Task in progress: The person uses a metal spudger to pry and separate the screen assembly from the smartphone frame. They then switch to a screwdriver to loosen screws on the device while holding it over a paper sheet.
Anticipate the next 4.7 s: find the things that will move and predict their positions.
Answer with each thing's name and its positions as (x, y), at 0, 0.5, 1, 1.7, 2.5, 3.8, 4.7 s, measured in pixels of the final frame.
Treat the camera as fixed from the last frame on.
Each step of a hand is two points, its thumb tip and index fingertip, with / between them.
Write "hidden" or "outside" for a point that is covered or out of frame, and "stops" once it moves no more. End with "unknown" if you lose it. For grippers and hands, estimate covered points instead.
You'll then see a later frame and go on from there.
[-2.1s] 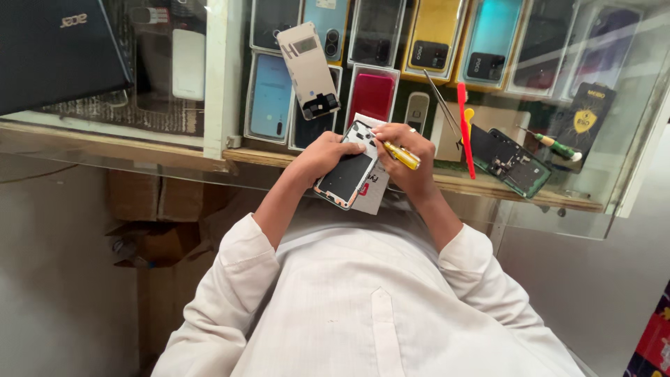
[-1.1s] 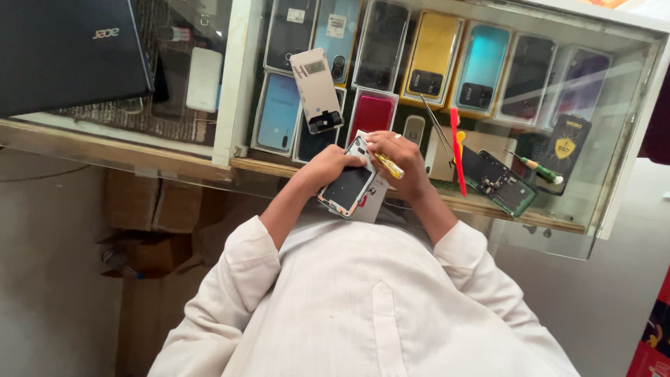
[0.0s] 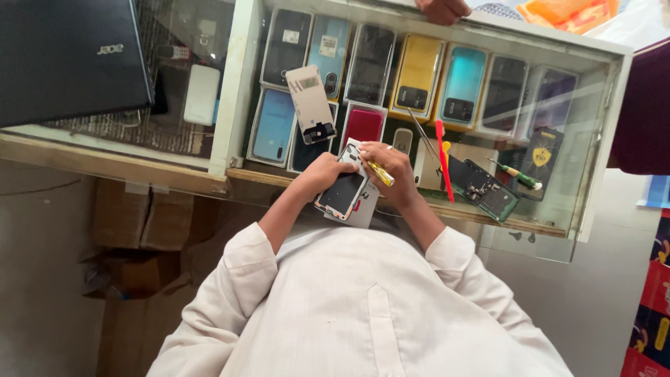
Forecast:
opened smartphone frame: (344, 184) (346, 181) (350, 178) (354, 185) (321, 182) (360, 182) (343, 208)
yellow-handled screwdriver: (378, 172) (545, 169) (416, 161) (441, 161) (394, 154) (430, 175) (471, 210)
left hand: (355, 168)/(352, 178) (356, 166)/(354, 176) (355, 162)/(356, 173) (361, 166)/(360, 179) (327, 167)/(330, 173) (303, 133)/(352, 167) (361, 212)/(350, 197)
right hand: (362, 160)/(364, 155) (497, 146)/(490, 134) (395, 160)/(402, 171) (416, 157)/(409, 166) (386, 154)/(382, 137) (409, 177)/(403, 164) (435, 218)/(425, 195)

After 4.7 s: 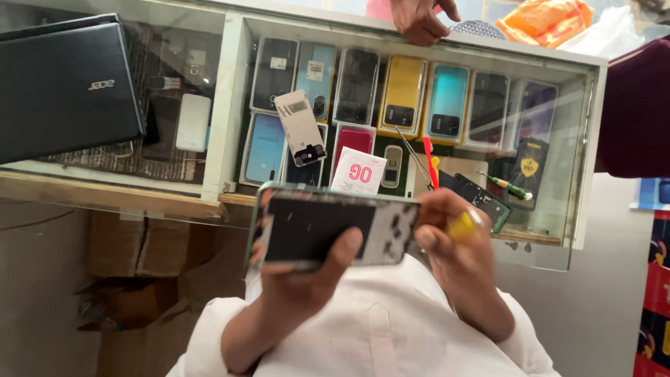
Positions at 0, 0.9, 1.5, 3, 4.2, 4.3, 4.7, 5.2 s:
opened smartphone frame: (335, 230) (336, 199) (347, 192) (353, 178) stops
yellow-handled screwdriver: (462, 225) (403, 203) (376, 174) (433, 195) (391, 210) (391, 211) (393, 210) (406, 219)
left hand: (352, 235)/(341, 219) (342, 200)/(340, 196) (352, 197)/(347, 187) (360, 177)/(356, 170) (363, 179)/(352, 180) stops
right hand: (427, 236)/(416, 212) (390, 201)/(390, 192) (375, 178)/(371, 166) (424, 176)/(401, 180) (381, 195)/(383, 191) (382, 195)/(384, 191) (381, 193)/(383, 190) (394, 199)/(390, 196)

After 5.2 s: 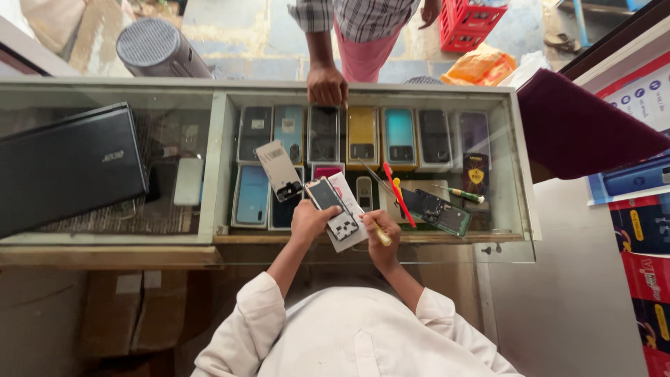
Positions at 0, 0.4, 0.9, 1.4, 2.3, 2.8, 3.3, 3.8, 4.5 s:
yellow-handled screwdriver: (379, 232) (385, 245) (410, 200) (399, 211) (378, 254) (377, 260) (370, 255) (374, 254) (376, 251)
right hand: (365, 216)/(362, 215) (372, 232)/(371, 232) (429, 198)/(405, 194) (389, 204)/(387, 199) (368, 247)/(373, 238) (368, 252)/(368, 242) (364, 248)/(363, 238) (367, 246)/(366, 238) (365, 243)/(371, 237)

